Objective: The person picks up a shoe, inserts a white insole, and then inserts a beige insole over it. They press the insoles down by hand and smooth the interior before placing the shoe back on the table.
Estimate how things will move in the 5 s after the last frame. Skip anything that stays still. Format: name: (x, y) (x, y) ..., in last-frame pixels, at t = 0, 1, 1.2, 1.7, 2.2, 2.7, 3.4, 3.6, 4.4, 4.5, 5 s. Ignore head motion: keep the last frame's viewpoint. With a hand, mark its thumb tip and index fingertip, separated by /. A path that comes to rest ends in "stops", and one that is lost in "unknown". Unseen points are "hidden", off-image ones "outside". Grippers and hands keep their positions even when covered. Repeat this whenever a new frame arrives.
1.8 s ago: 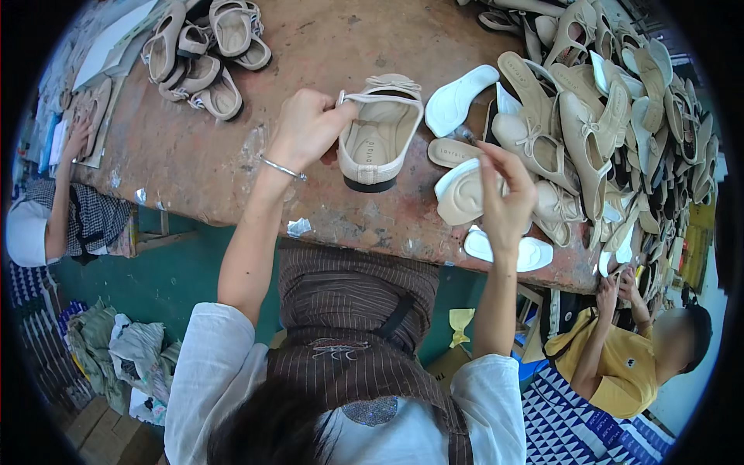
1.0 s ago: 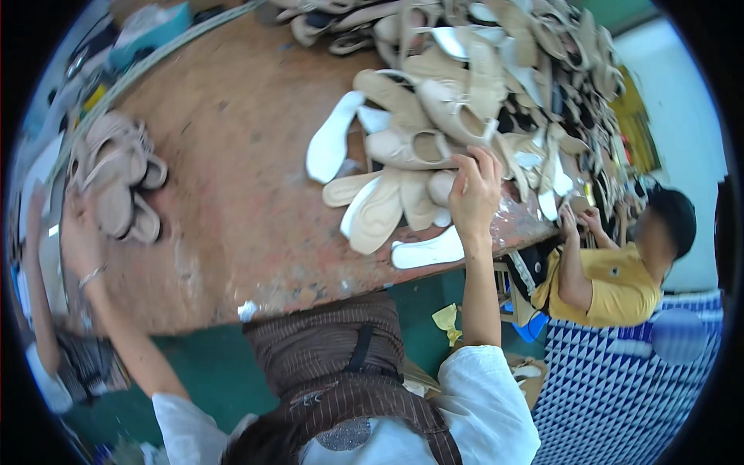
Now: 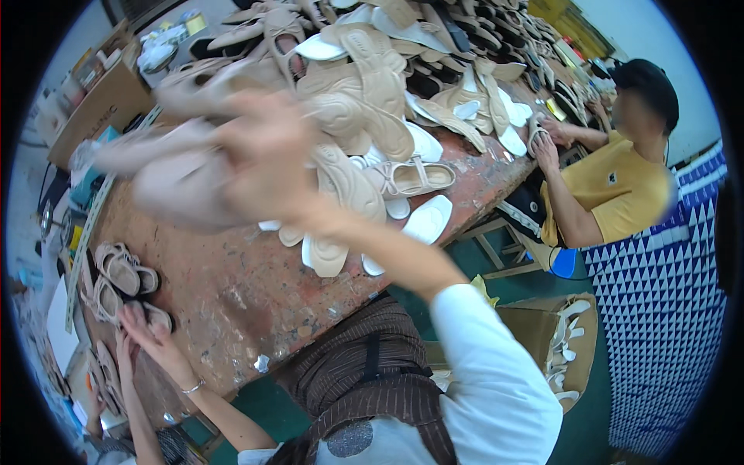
beige flat shoe with bow: (192, 186) (173, 342) stops
beige flat shoe with bow: (221, 87) (187, 168) (187, 168) (187, 168) (187, 168) (201, 168) (117, 258) stops
beige flat shoe with bow: (409, 178) (406, 64) (237, 85) (200, 129) (200, 129) (204, 135) (138, 275) stops
beige flat shoe with floral lining: hidden (316, 176) (296, 188) (242, 292) (242, 294) (242, 294) (242, 290) (246, 289) (260, 286) (266, 288) (283, 295)
beige insole with white underside: hidden (350, 218) (350, 218) (338, 228) (340, 216) (351, 234) (361, 181) (426, 169) (378, 213) (395, 216) (424, 209)
beige flat shoe with bow: hidden hidden hidden hidden hidden hidden (285, 212) (285, 212) (321, 205) (321, 207) (311, 229)
left hand: (152, 320)/(118, 310) (321, 176)/(316, 185) (297, 187)/(289, 188) (231, 342)/(233, 333) (217, 193)/(200, 176) (199, 146)/(197, 145) (255, 335)/(242, 321) (255, 312)/(241, 303) (244, 312)/(237, 309) (243, 309)/(236, 309) (259, 307)/(250, 298)
right hand: (227, 155)/(219, 140) (433, 91)/(435, 86) (243, 121)/(231, 74) (331, 242)/(342, 211) (340, 232)/(342, 207) (346, 245)/(354, 230) (340, 205)/(351, 173) (395, 185)/(420, 169) (371, 176)/(361, 186) (389, 177)/(372, 190) (411, 185)/(383, 187)

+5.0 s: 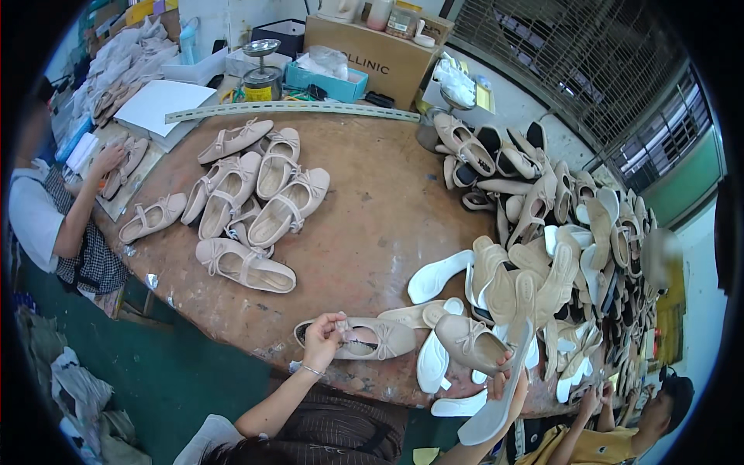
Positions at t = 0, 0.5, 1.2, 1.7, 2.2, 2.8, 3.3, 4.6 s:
beige flat shoe with floral lining: (358, 338) (359, 330) (359, 341) (342, 338) (342, 338) (345, 344) (347, 345) (351, 349)
beige insole with white underside: (506, 384) (418, 319) (423, 349) (402, 380) (379, 372) (424, 362) (353, 349) (355, 351)
beige flat shoe with bow: (474, 345) (453, 308) (495, 343) (291, 221) (258, 177) (247, 202) stops
left hand: (340, 329)/(343, 317) (336, 330)/(336, 308) (355, 331)/(355, 317) (281, 218)/(275, 199) (257, 178)/(244, 158) (309, 345)/(296, 319) (317, 345)/(301, 322) (307, 327)/(305, 326)
right hand: (523, 367)/(505, 353) (449, 300)/(437, 290) (453, 336)/(442, 320) (410, 355)/(396, 346) (390, 363)/(378, 350) (429, 378)/(435, 354) (356, 359)/(347, 347) (346, 368)/(329, 344)

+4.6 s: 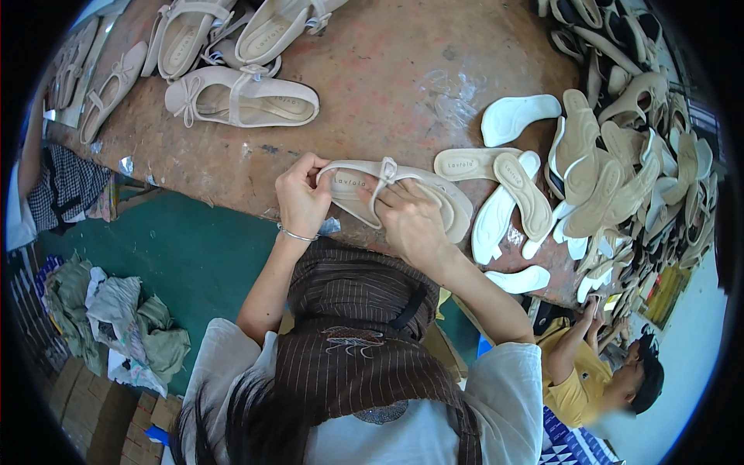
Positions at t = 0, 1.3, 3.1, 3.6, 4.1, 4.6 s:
beige flat shoe with floral lining: (389, 198) (422, 178) (295, 18) (282, 6) stops
beige insole with white underside: (393, 198) (430, 182) hidden hidden hidden hidden
beige insole with white underside: (523, 194) (523, 194) (523, 194) (524, 194) (577, 275) (529, 250)
white insole: (498, 217) (498, 217) (498, 217) (502, 201) (505, 172) (505, 172)
left hand: (330, 168)/(328, 167) (410, 256)/(420, 225) (301, 130)/(298, 114) (479, 201)/(494, 149) (556, 97)/(548, 65) outside
right hand: (383, 225)/(362, 193) (424, 196)/(428, 173) (516, 232)/(522, 213) (518, 198)/(535, 195) (599, 281)/(600, 244) (546, 251)/(524, 220)

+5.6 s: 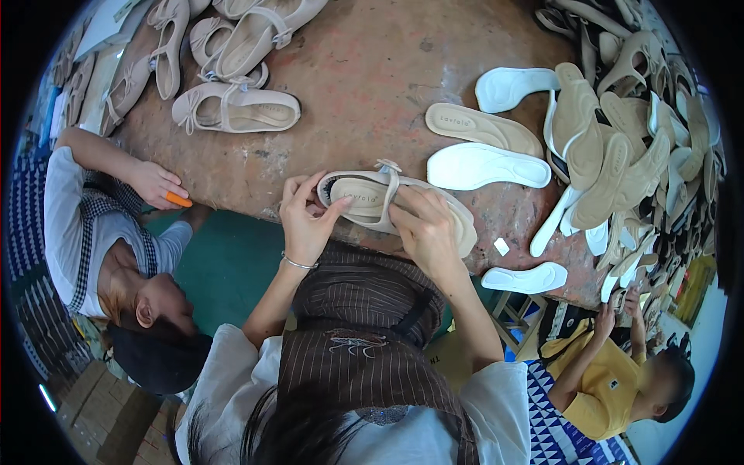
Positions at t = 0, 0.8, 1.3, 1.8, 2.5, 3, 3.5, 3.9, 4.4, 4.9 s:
beige insole with white underside: (398, 212) (396, 214) (447, 195) (444, 196) (442, 193) hidden hidden hidden hidden hidden
beige flat shoe with floral lining: (389, 203) (385, 207) (448, 198) (445, 181) (441, 179) (442, 176) (444, 177) (440, 178) (423, 152) (277, 13)
beige insole with white underside: (524, 278) (524, 278) (524, 278) (524, 278) (524, 278) (524, 278) (524, 278) (524, 278) (519, 276) (496, 254)
left hand: (347, 200)/(325, 172) (331, 178)/(328, 172) (401, 246)/(388, 247) (421, 266)/(429, 239) (422, 268)/(434, 238) (423, 261)/(431, 237) (423, 261)/(431, 236) (419, 261)/(427, 234) (408, 210)/(407, 194) (516, 186)/(533, 175)
right hand: (399, 221)/(391, 208) (370, 238)/(361, 207) (481, 181)/(518, 158) (434, 210)/(439, 181) (427, 222)/(430, 186) (430, 197)/(436, 173) (433, 194)/(438, 174) (436, 178)/(437, 178) (499, 275)/(504, 244) (512, 268)/(523, 267)

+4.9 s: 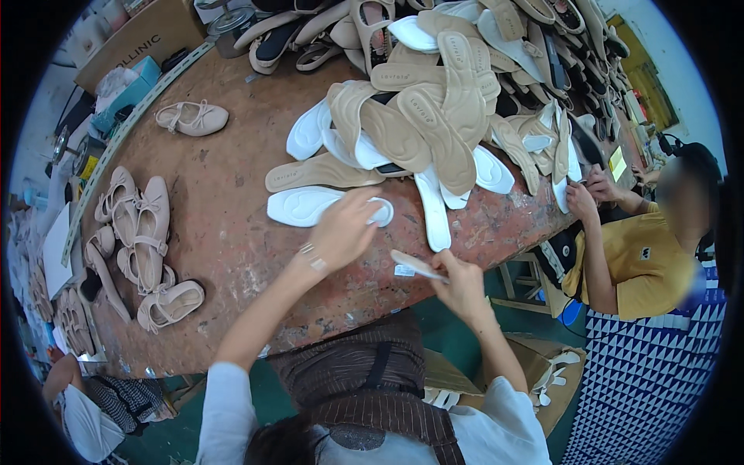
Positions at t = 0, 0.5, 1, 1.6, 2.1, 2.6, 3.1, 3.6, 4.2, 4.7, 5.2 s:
beige insole with white underside: (428, 270) (417, 236) (414, 270) (350, 250) (417, 266) (409, 265) (419, 263) (400, 233) stops
beige flat shoe with floral lining: hidden hidden (335, 178) (239, 199) (219, 155) stops
beige flat shoe with floral lining: (374, 26) (374, 26) (374, 26) (374, 26) (369, 3) (249, 94) (246, 186) (292, 301) (290, 287) stops
beige insole with white underside: hidden (344, 148) (190, 218) stops
beige insole with white underside: (515, 151) (515, 151) (515, 151) (515, 151) (515, 151) (515, 151) (514, 149) (513, 146) (508, 145) (520, 162) (418, 201)
left hand: (368, 220)/(371, 200) (343, 125)/(342, 120) (310, 194)/(297, 173) (211, 191)/(217, 182) (363, 49)/(349, 40) (223, 110)/(229, 99) (215, 201)/(222, 184) (255, 310)/(267, 292) (317, 137)/(319, 114) (116, 217)/(104, 203) (395, 243)/(407, 231)
right hand: (434, 276)/(440, 268) (407, 228)/(422, 214) (413, 245)/(413, 238) (348, 251)/(337, 220) (403, 248)/(399, 233) (412, 233)/(398, 226) (402, 238)/(404, 223) (509, 152)/(513, 147) (513, 163)/(525, 155) (528, 170)/(537, 165) (419, 250)/(428, 214)

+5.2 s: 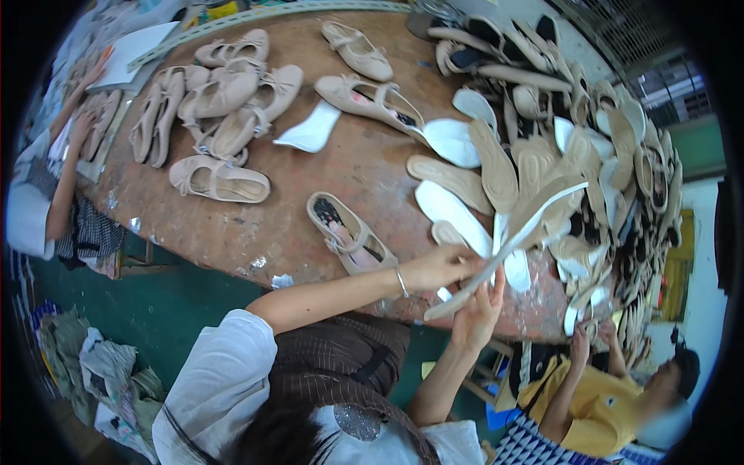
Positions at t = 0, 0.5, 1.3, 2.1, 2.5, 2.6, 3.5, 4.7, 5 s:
beige flat shoe with floral lining: (351, 238) (351, 238) (353, 254) (350, 250) (350, 250) (350, 250) (345, 252) (348, 258) (347, 260)
beige insole with white underside: (506, 250) (569, 344) (439, 295) (367, 286) (386, 285) (420, 277) (352, 252) (354, 260) (355, 262)
beige insole with white underside: (523, 227) (459, 186) (431, 243) stops
left hand: (483, 268)/(484, 266) (429, 175)/(435, 160) (326, 277)/(329, 263) (341, 268)/(347, 268) (304, 255)/(313, 248) (284, 248)/(281, 225) (309, 261)/(298, 230) (306, 241)/(299, 238) (297, 233)/(296, 234)
right hand: (481, 284)/(497, 264) (557, 367)/(566, 341) (464, 288)/(446, 262) (362, 311)/(359, 272) (379, 299)/(371, 279) (404, 291)/(397, 271) (337, 262)/(322, 251) (330, 267)/(321, 255) (326, 280)/(308, 258)

